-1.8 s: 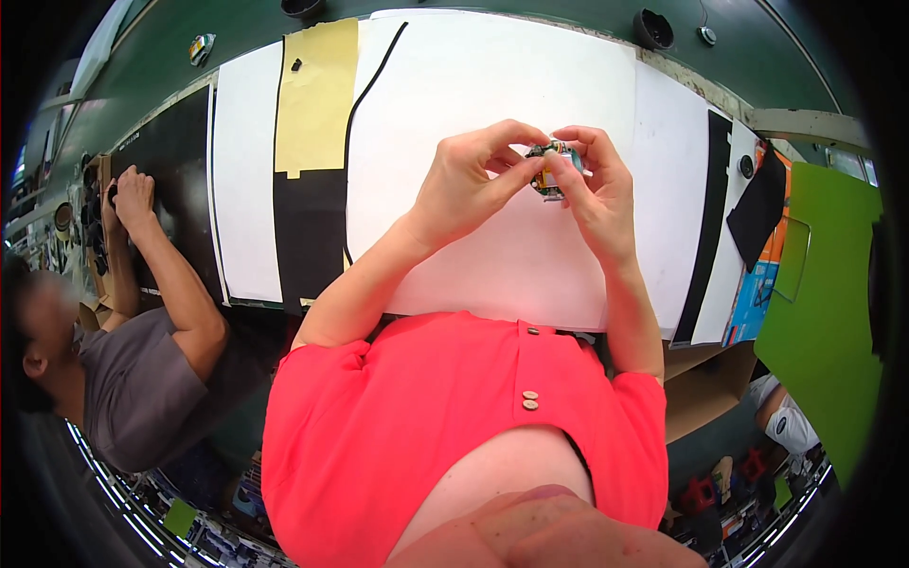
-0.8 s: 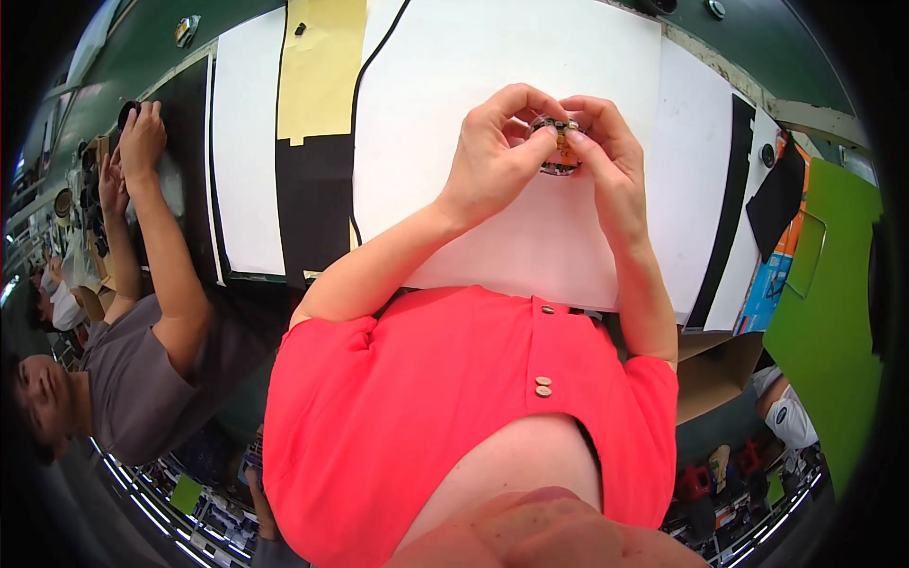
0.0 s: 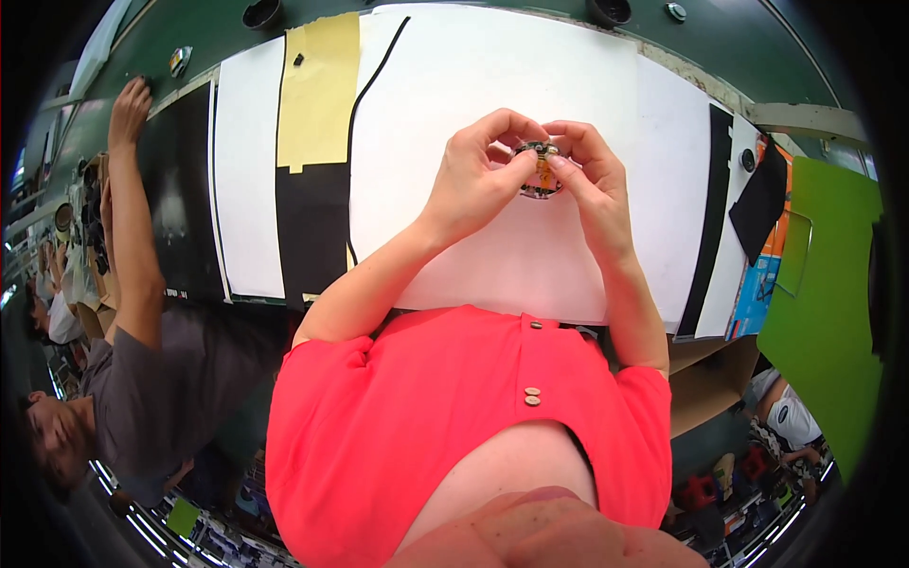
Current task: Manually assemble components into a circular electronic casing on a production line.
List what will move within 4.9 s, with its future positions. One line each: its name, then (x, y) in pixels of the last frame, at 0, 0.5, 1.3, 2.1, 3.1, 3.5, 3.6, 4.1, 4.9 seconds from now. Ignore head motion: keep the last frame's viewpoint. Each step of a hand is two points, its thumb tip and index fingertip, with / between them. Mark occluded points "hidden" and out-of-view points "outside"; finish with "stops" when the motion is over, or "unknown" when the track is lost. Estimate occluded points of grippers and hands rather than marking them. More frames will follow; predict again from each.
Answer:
round circuit module with yellow battery: (540, 169) (533, 166) outside (248, 22) stops
left hand: (531, 157)/(541, 145) (529, 154)/(542, 143) outside (289, 169)/(287, 167) (296, 153)/(292, 153) (307, 121)/(306, 116) (320, 98)/(320, 94) outside outside
right hand: (556, 158)/(545, 132) (551, 158)/(543, 128) (574, 141)/(560, 138) (547, 140)/(538, 144) (550, 126)/(537, 132) (558, 144)/(545, 145) (535, 135)/(524, 139) (527, 150)/(519, 152) (523, 156)/(515, 154)

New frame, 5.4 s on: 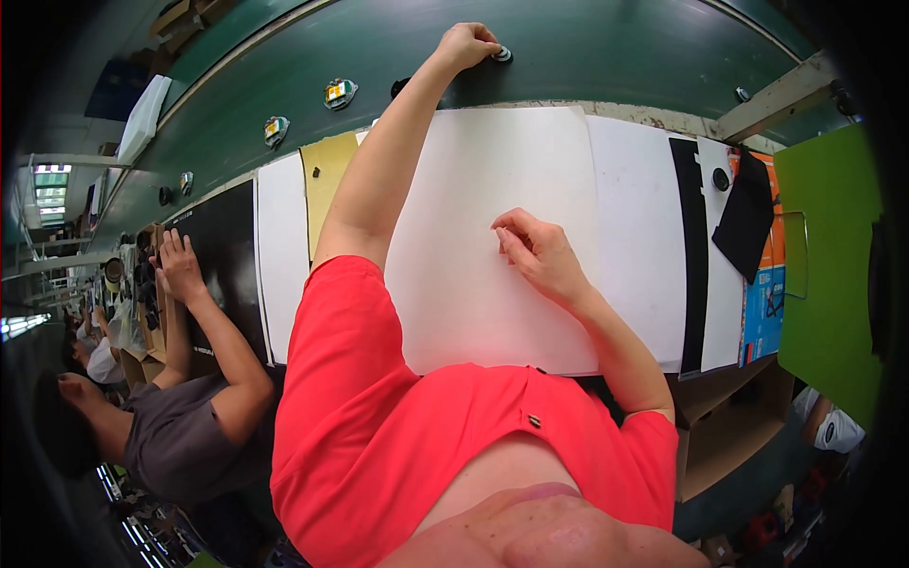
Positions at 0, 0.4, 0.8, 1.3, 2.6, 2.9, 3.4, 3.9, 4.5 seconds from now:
left hand: (501, 50)/(493, 47) (495, 89)/(503, 80) (487, 248)/(485, 240) (482, 267)/(483, 260) (494, 277)/(493, 268) (492, 273)/(481, 279) (484, 271)/(473, 276) (488, 255)/(482, 264) (496, 259)/(492, 262)
right hand: (505, 234)/(500, 231) (516, 228)/(504, 224) (496, 220)/(488, 225) (489, 227)/(484, 231) (511, 226)/(518, 262) (506, 229)/(501, 268) (502, 223)/(503, 262) (516, 205)/(502, 203) (516, 191)/(506, 192)

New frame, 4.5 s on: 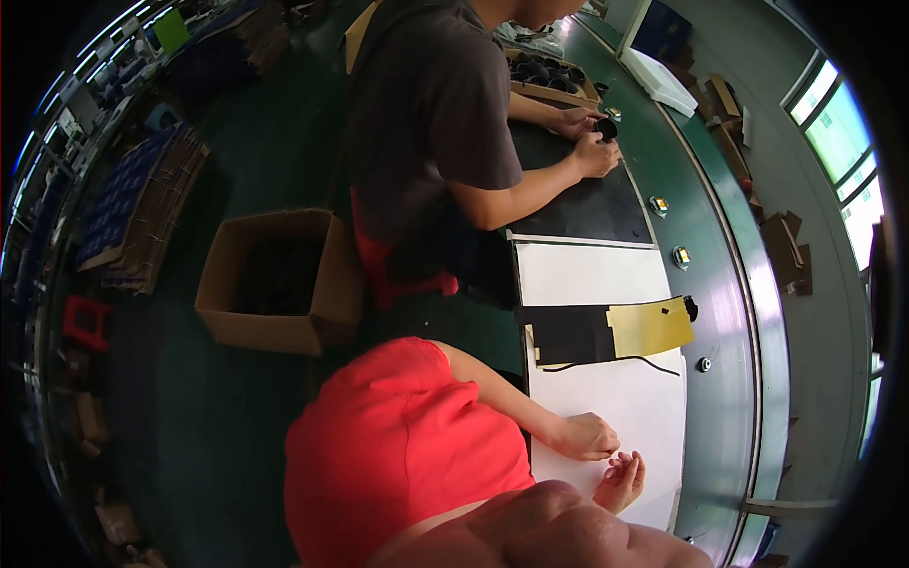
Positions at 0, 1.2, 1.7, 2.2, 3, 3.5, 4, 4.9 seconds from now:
small round speaker with wire: hidden (691, 530) (691, 530) (687, 522) (712, 481) stops
left hand: (608, 458)/(600, 453) (631, 458)/(624, 452) (632, 457)/(623, 452) (629, 457)/(620, 451) (612, 326)/(613, 325) (607, 329)/(607, 327) (605, 321)/(605, 317) (700, 470)/(701, 465)
right hand: (640, 462)/(638, 455) (627, 470)/(621, 474) (683, 513)/(688, 519) (682, 517)/(689, 527) (611, 468)/(621, 460) stops

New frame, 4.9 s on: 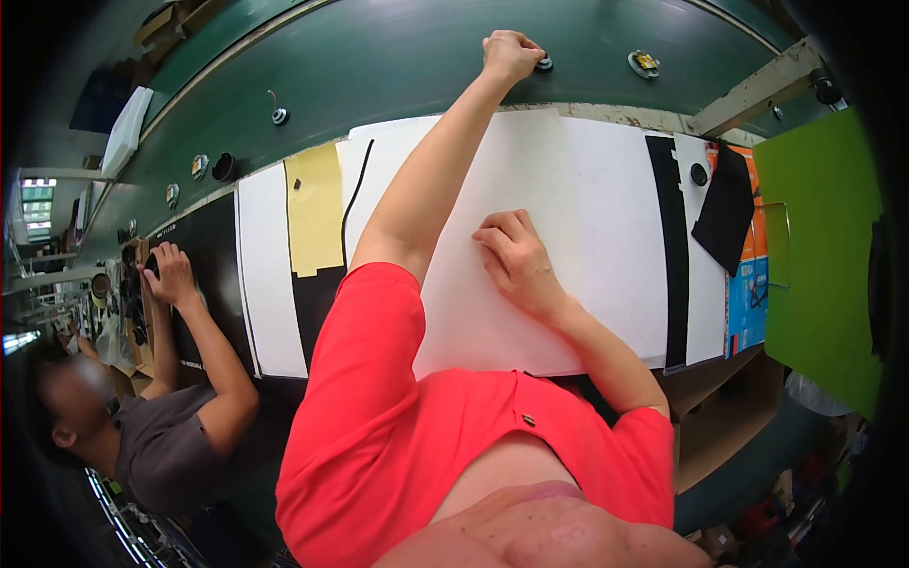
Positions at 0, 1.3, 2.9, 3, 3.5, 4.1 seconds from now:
round circuit module with yellow battery: (643, 64) (619, 61) (487, 195) (487, 198) (485, 204) (490, 209)
left hand: (541, 54)/(534, 52) (492, 69)/(491, 50) (481, 202)/(497, 173) (474, 197)/(495, 170) (470, 197)/(501, 177) (477, 199)/(510, 188)
right hand: (491, 249)/(482, 239) (610, 62)/(648, 51) (501, 207)/(501, 202) (496, 210)/(497, 208) (491, 217)/(491, 224) (495, 224)/(498, 232)

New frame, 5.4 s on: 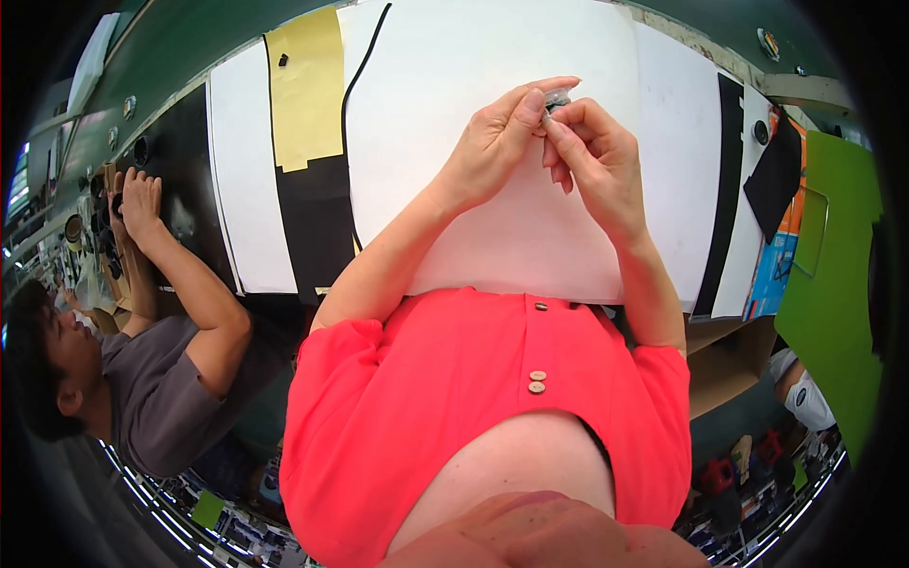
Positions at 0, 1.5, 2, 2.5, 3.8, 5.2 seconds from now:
round circuit module with yellow battery: (551, 108) (553, 126) (557, 135) (562, 138) (553, 136) (551, 141)
left hand: (541, 92)/(576, 89) (551, 121)/(559, 98) (550, 122)/(560, 102) (551, 122)/(562, 105) (545, 121)/(556, 108) (542, 124)/(549, 113)
right hand: (555, 122)/(551, 137) (558, 105)/(560, 94) (571, 106)/(564, 104) (574, 105)/(563, 99) (570, 116)/(552, 97) (568, 116)/(544, 103)

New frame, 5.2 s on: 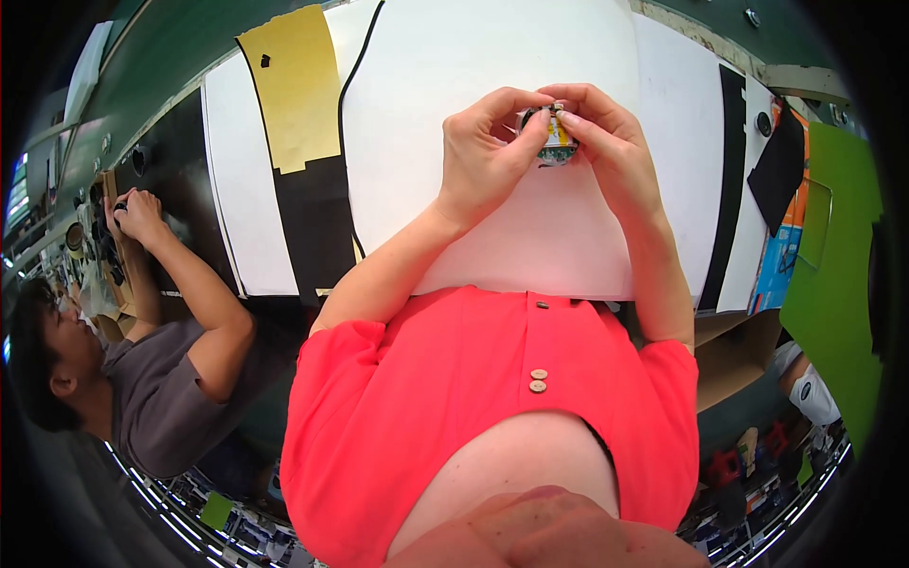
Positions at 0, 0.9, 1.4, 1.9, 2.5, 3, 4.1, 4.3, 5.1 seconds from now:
round circuit module with yellow battery: (551, 135) (558, 134) (557, 133) (550, 135) outside outside stops
round circuit module with yellow battery: (755, 13) (755, 13) (755, 13) (755, 13) (755, 13) outside outside (507, 60) (563, 140)
left hand: (541, 118)/(548, 107) (544, 120)/(556, 104) (538, 114)/(556, 99) (534, 104)/(550, 90) (423, 104)/(431, 86) (301, 158)/(302, 148) (306, 163)/(303, 162) (298, 150)/(296, 149) outside
right hand: (568, 110)/(543, 97) (572, 117)/(554, 100) (568, 119)/(558, 93) (559, 112)/(552, 84) outside outside outside (576, 52)/(564, 16) (538, 136)/(524, 108)

